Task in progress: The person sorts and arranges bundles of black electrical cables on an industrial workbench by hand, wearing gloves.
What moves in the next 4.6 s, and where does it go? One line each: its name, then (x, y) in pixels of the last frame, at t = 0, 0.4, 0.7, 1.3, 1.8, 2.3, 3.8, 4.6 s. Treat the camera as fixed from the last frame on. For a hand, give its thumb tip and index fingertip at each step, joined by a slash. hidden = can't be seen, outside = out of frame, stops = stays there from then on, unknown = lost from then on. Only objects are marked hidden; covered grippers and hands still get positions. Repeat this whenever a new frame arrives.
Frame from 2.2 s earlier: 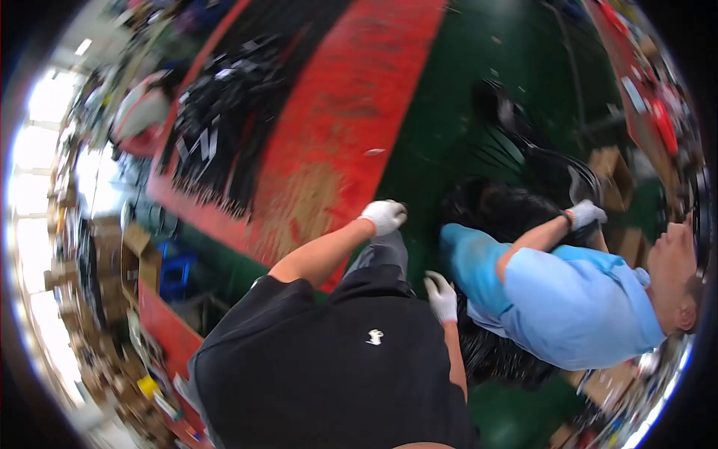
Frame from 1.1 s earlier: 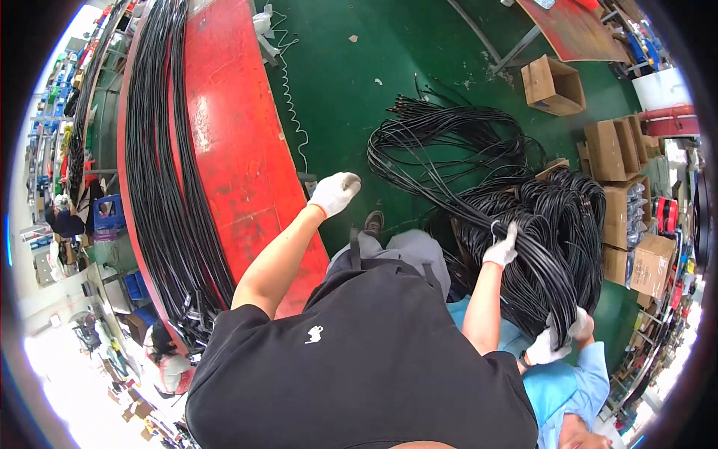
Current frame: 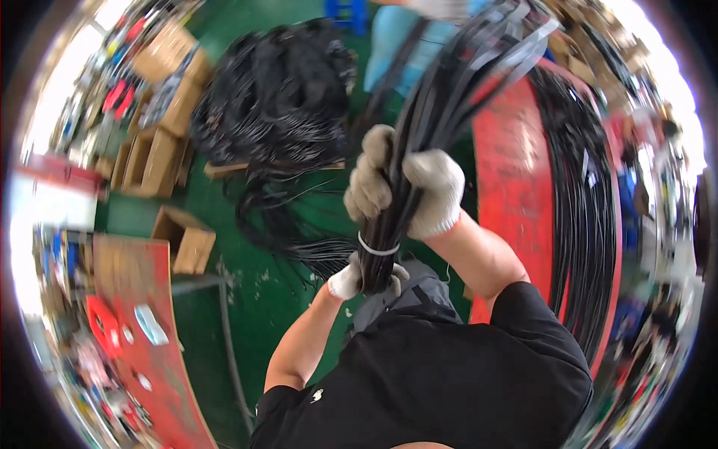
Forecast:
bundle of long black cables: (398, 196) (500, 313) (530, 381) outside outside outside outside outside
left hand: (374, 273)/(406, 273) (451, 410)/(459, 399) (537, 446)/outside outside outside outside unknown
right hand: (420, 163)/(380, 161) (563, 377)/(543, 313) (409, 437)/(425, 409) outside/(510, 448) outside outside outside outside

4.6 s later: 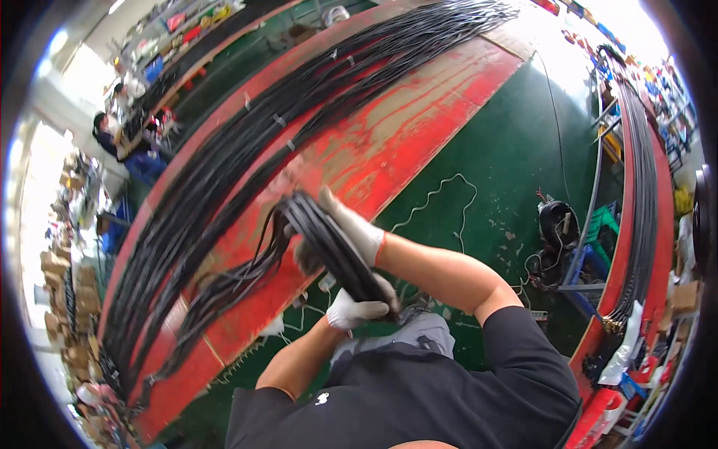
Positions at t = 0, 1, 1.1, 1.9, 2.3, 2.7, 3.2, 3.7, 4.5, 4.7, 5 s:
bundle of long black cables: (325, 241) (445, 80) (444, 79) (492, 48) (509, 50) (521, 39) (530, 36) (537, 31) (540, 12) stops
left hand: (384, 311)/(389, 297) (360, 54)/(375, 57) (378, 56)/(392, 60) (460, 34)/(470, 40) (470, 31)/(480, 37) (489, 25)/(496, 30) (502, 26)/(505, 29) (513, 23)/(516, 25) (538, 13)/(539, 13) (544, 11)/(545, 12) (544, 12)/(544, 13)
right hand: (325, 188)/(292, 237) (543, 127)/(525, 155) (547, 118)/(529, 146) (553, 74)/(541, 85) (559, 82)/(555, 93) (564, 61)/(560, 71) (560, 45)/(554, 49) (561, 36)/(555, 40) (562, 23)/(559, 25) (563, 16)/(560, 19) (560, 17)/(557, 19)

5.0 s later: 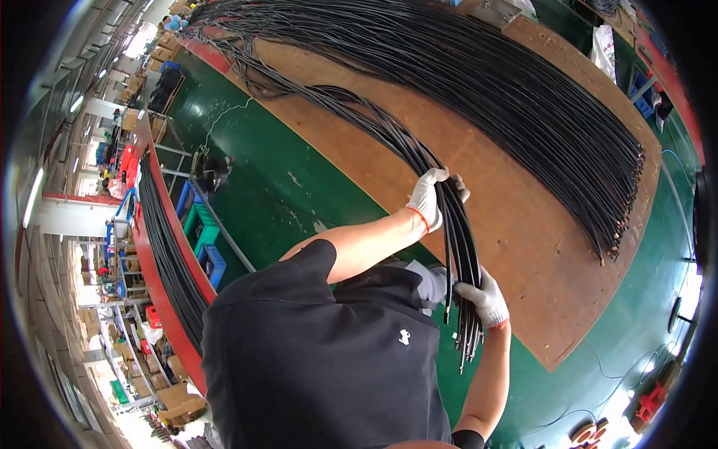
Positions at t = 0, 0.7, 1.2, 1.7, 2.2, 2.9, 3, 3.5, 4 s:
bundle of long black cables: (421, 159) (440, 203) (418, 192) (458, 204) (536, 177) (514, 216) (507, 219) (494, 181) (566, 114)
left hand: (445, 174)/(445, 176) (464, 222)/(463, 226) (476, 244)/(469, 241) (511, 260)/(524, 251) (574, 200)/(571, 203) (566, 267)/(566, 263) (568, 274)/(566, 267) (564, 255)/(563, 254) (605, 171)/(588, 169)
right hand: (458, 286)/(458, 273) (522, 237)/(516, 225) (390, 169)/(402, 163) (467, 207)/(468, 211) (509, 178)/(509, 186) (509, 200)/(499, 219) (490, 180)/(480, 201) (491, 217)/(490, 216) (564, 127)/(560, 139)

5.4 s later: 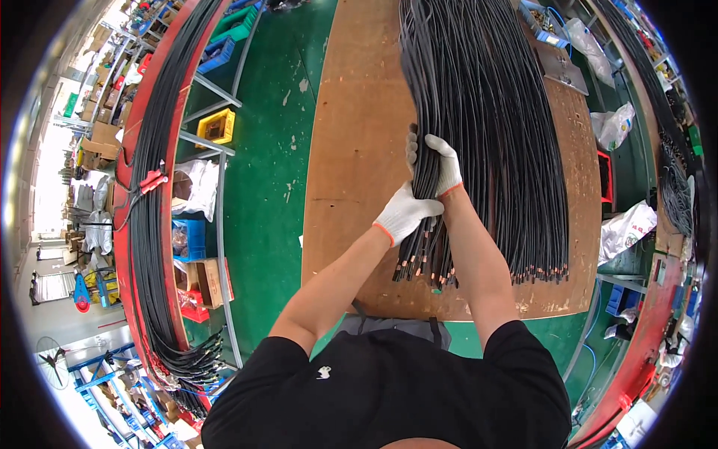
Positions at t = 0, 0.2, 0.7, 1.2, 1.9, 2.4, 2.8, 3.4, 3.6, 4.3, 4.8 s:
bundle of long black cables: (426, 135) (431, 144) (424, 115) (416, 194) (412, 211) (414, 212) (413, 212) (414, 214) (417, 214) (417, 191) (415, 204)
left hand: (442, 207)/(439, 203) (438, 215)/(436, 212) (436, 202)/(433, 200) (423, 236)/(424, 241) (407, 246)/(394, 237) (407, 255)/(392, 242) (410, 257)/(396, 246) (409, 253)/(397, 246) (406, 254)/(397, 248) (401, 253)/(396, 248) (393, 249)/(389, 246)
right hand: (430, 141)/(417, 134) (420, 169)/(415, 175) (415, 156)/(412, 162) (410, 203)/(411, 202) (424, 227)/(428, 221) (423, 230)/(430, 224) (414, 222)/(432, 211) (416, 226)/(431, 209) (430, 225)/(437, 211) (410, 236)/(420, 235) (415, 241)/(424, 242)

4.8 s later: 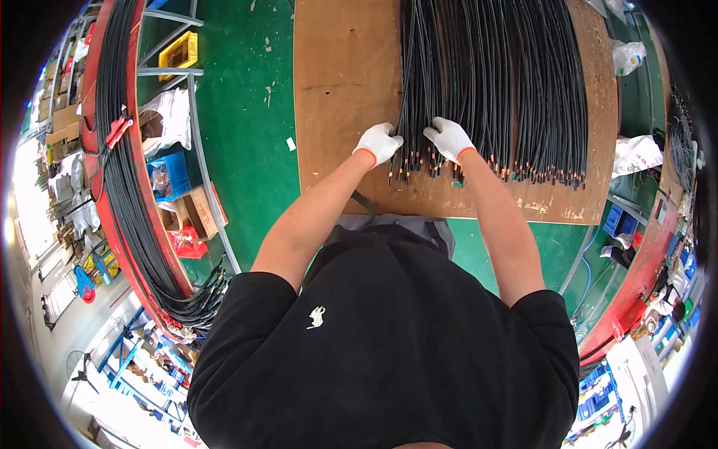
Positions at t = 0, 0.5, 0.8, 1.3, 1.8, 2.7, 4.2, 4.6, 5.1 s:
bundle of long black cables: (420, 88) (423, 96) (421, 98) (421, 104) (416, 96) (417, 54) (420, 50) (414, 84) (415, 105)
left hand: (400, 139)/(393, 136) (412, 138)/(404, 137) (409, 138)/(401, 138) (411, 127)/(393, 121) (401, 123)/(391, 121) (402, 128)/(397, 125) (408, 127)/(395, 125) (403, 131)/(390, 126) (406, 132)/(391, 128)
right hand: (424, 128)/(432, 130) (415, 131)/(425, 133) (414, 139)/(423, 141) (426, 136)/(427, 138) (420, 122)/(428, 120) (419, 118)/(429, 117) (428, 124)/(435, 133) stops

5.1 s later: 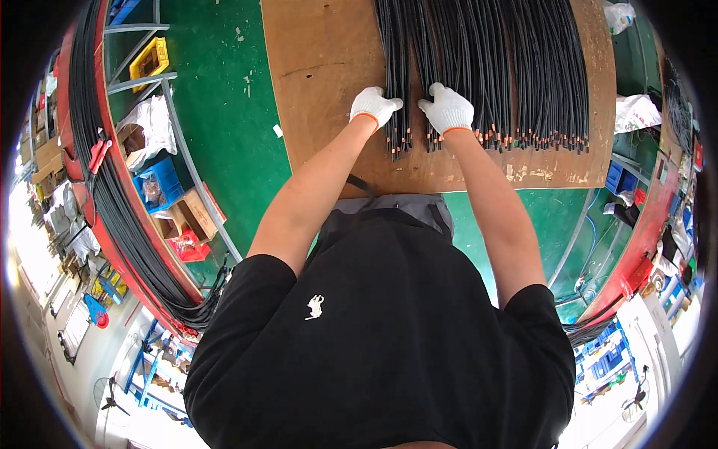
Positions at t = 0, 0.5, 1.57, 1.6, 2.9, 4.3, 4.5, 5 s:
bundle of long black cables: (404, 74) (404, 70) (396, 44) (397, 49) (393, 26) (410, 69) (411, 69) (405, 55)
right hand: (422, 99)/(434, 93) (436, 97)/(440, 97) (407, 78)/(424, 81) (409, 78)/(425, 81) (411, 99)/(422, 98) (457, 154)/(454, 150) (460, 153)/(455, 149) (468, 167)/(466, 162)

